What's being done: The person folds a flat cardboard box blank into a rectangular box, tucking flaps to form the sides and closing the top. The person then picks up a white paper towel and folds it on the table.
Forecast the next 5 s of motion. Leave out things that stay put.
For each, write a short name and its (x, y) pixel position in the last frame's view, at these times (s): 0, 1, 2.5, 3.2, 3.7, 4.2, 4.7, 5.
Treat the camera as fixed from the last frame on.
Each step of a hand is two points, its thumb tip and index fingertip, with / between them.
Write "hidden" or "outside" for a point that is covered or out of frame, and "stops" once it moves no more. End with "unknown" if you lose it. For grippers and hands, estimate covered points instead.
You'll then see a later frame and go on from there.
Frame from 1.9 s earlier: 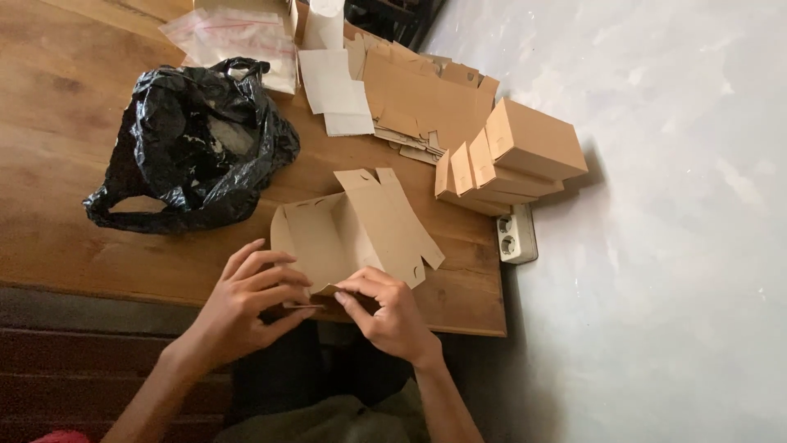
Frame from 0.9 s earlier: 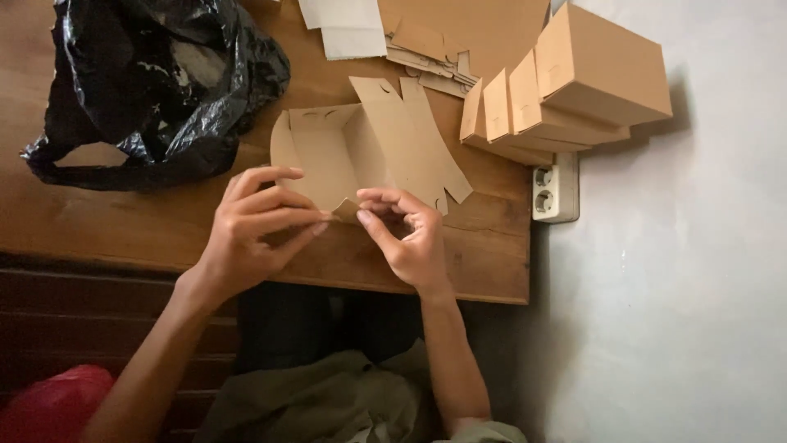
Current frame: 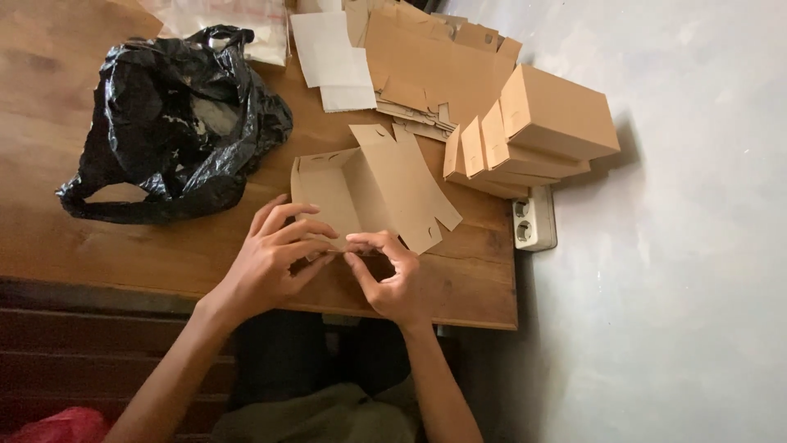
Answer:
left hand: (331, 257)/(328, 253) (332, 261)/(323, 257) (333, 263)/(326, 259) (336, 262)/(320, 260) (334, 261)/(324, 260) (353, 264)/(325, 262) (354, 234)/(348, 231) (357, 248)/(347, 238)
right hand: (346, 255)/(348, 240) (342, 259)/(338, 244) (340, 264)/(333, 254) (342, 264)/(334, 255) (343, 265)/(332, 256) (379, 255)/(372, 252) (379, 247)/(379, 241) (367, 252)/(374, 249)

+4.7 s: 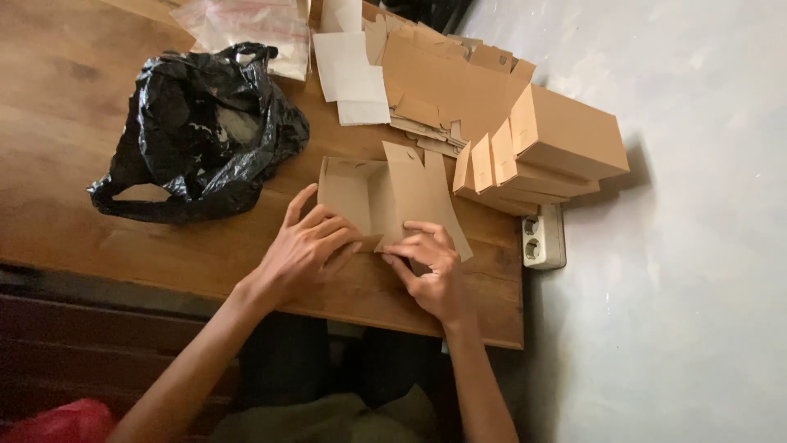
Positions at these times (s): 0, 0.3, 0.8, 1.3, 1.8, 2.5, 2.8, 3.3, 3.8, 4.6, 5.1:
left hand: (359, 244)/(353, 242) (362, 259)/(352, 249) (359, 255)/(355, 251) (361, 253)/(361, 247) (360, 256)/(361, 247) (355, 247)/(352, 238) (357, 233)/(350, 234) (359, 245)/(354, 244) (363, 256)/(356, 245) (360, 262)/(354, 253) (348, 275)/(342, 269)
right hand: (383, 258)/(383, 252) (371, 263)/(378, 260) (371, 255)/(374, 248) (373, 250)/(375, 249) (371, 256)/(378, 256) (370, 251)/(379, 248) (371, 251)/(384, 251) (364, 254)/(385, 258) (366, 258)/(376, 257) (366, 263)/(373, 260) (376, 268)/(376, 266)

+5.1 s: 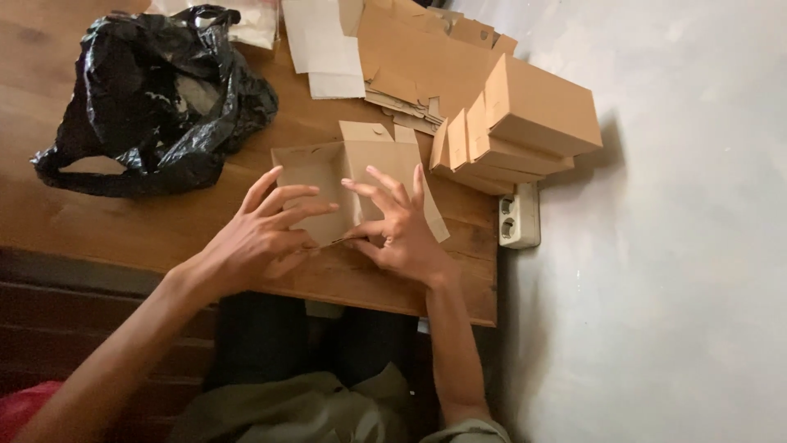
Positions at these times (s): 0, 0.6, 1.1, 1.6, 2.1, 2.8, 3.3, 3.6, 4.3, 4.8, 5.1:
brown cardboard box: (350, 185) (335, 207) (359, 204) (356, 222) (353, 216) (346, 187) (339, 197) (339, 201) (337, 207) (332, 206) (323, 212)
left hand: (316, 251)/(310, 245) (337, 289)/(340, 283) (388, 292)/(383, 258) (425, 274)/(404, 255) (423, 268)/(410, 261) (381, 235)/(381, 238) (388, 249)/(387, 250) (390, 250)/(388, 249) (386, 255)/(384, 254) (382, 258)/(378, 259) (375, 258)/(370, 261)
right hand: (347, 245)/(347, 242) (436, 245)/(445, 231) (435, 214)/(436, 200) (401, 240)/(414, 219) (420, 257)/(408, 221) (415, 241)/(423, 235) (402, 246)/(405, 239) (406, 245)/(406, 238) (403, 250)/(407, 244) (395, 252)/(398, 247) (384, 253)/(395, 249)

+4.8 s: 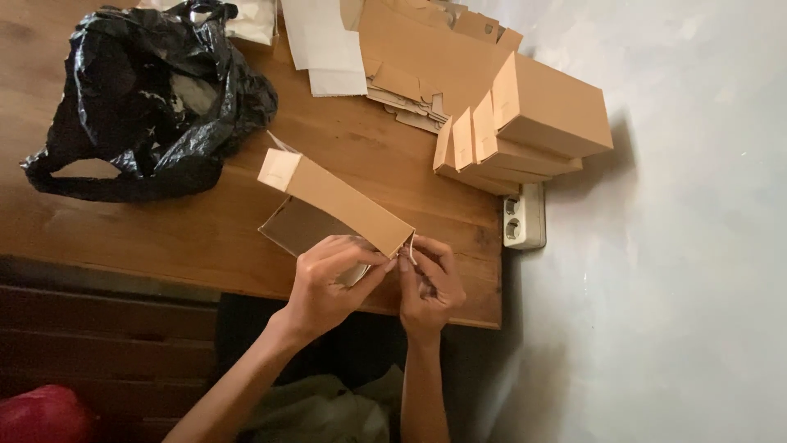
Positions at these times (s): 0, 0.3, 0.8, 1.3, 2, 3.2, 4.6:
brown cardboard box: (336, 210) (326, 216) (328, 215) (335, 215) (348, 240) (380, 216) (384, 210)
left hand: (387, 263)/(383, 265) (380, 264)/(375, 267) (384, 274)/(367, 259) (377, 264)/(365, 278) (295, 219)/(281, 192) (365, 279)/(360, 273) (356, 257)/(356, 256)
right hand: (400, 256)/(403, 251) (389, 257)/(400, 253) (371, 264)/(390, 264) (365, 262)/(397, 265) (407, 250)/(416, 244) (379, 268)/(375, 261) (375, 258)/(374, 250)

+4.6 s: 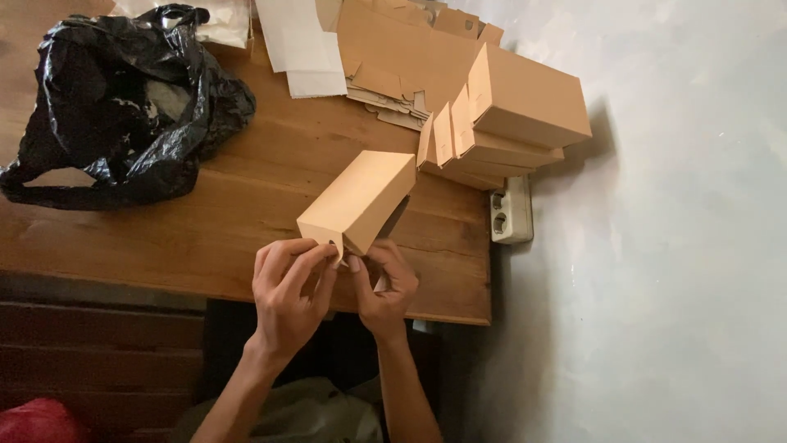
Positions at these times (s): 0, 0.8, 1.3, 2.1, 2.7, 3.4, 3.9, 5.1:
brown cardboard box: (359, 204) (363, 204) (359, 206) (357, 203) (369, 210) (340, 232) (323, 224) (332, 209)
left hand: (332, 253)/(331, 252) (331, 254)/(332, 258) (338, 252)/(334, 258) (332, 251)/(333, 256) (335, 255)/(341, 262) (277, 220)/(281, 220) (260, 206)/(257, 197) (323, 240)/(274, 147)
right hand: (352, 253)/(350, 245) (348, 254)/(353, 253) (348, 259)/(353, 255) (349, 256)/(353, 252) (347, 260)/(351, 258) (408, 265)/(432, 245) (375, 248)/(392, 214) (390, 227)/(397, 197)

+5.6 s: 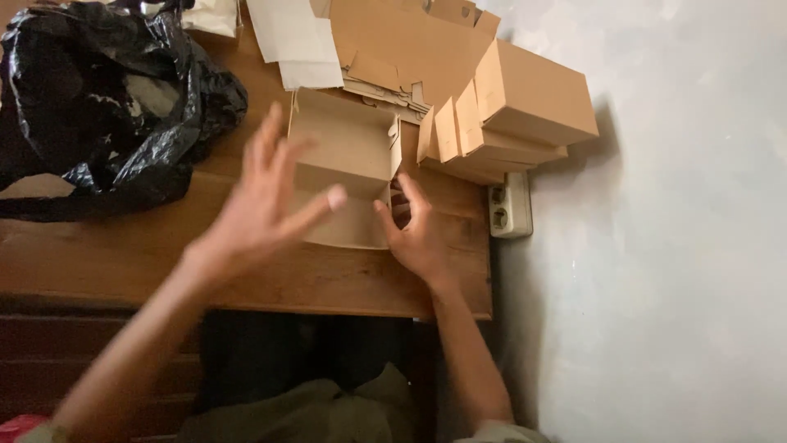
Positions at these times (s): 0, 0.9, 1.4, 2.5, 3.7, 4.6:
brown cardboard box: (342, 169) (348, 165) (353, 151) (372, 161) stops
white paper towel: (284, 28) outside hidden (334, 237) (338, 266) (336, 277)
left hand: (341, 197)/(324, 143) (275, 15)/(282, 5) unknown
right hand: (376, 204)/(401, 174) (388, 198)/(402, 168) (398, 183)/(410, 161) (427, 297)/(377, 270) (390, 257)/(401, 233) (395, 244)/(422, 205)

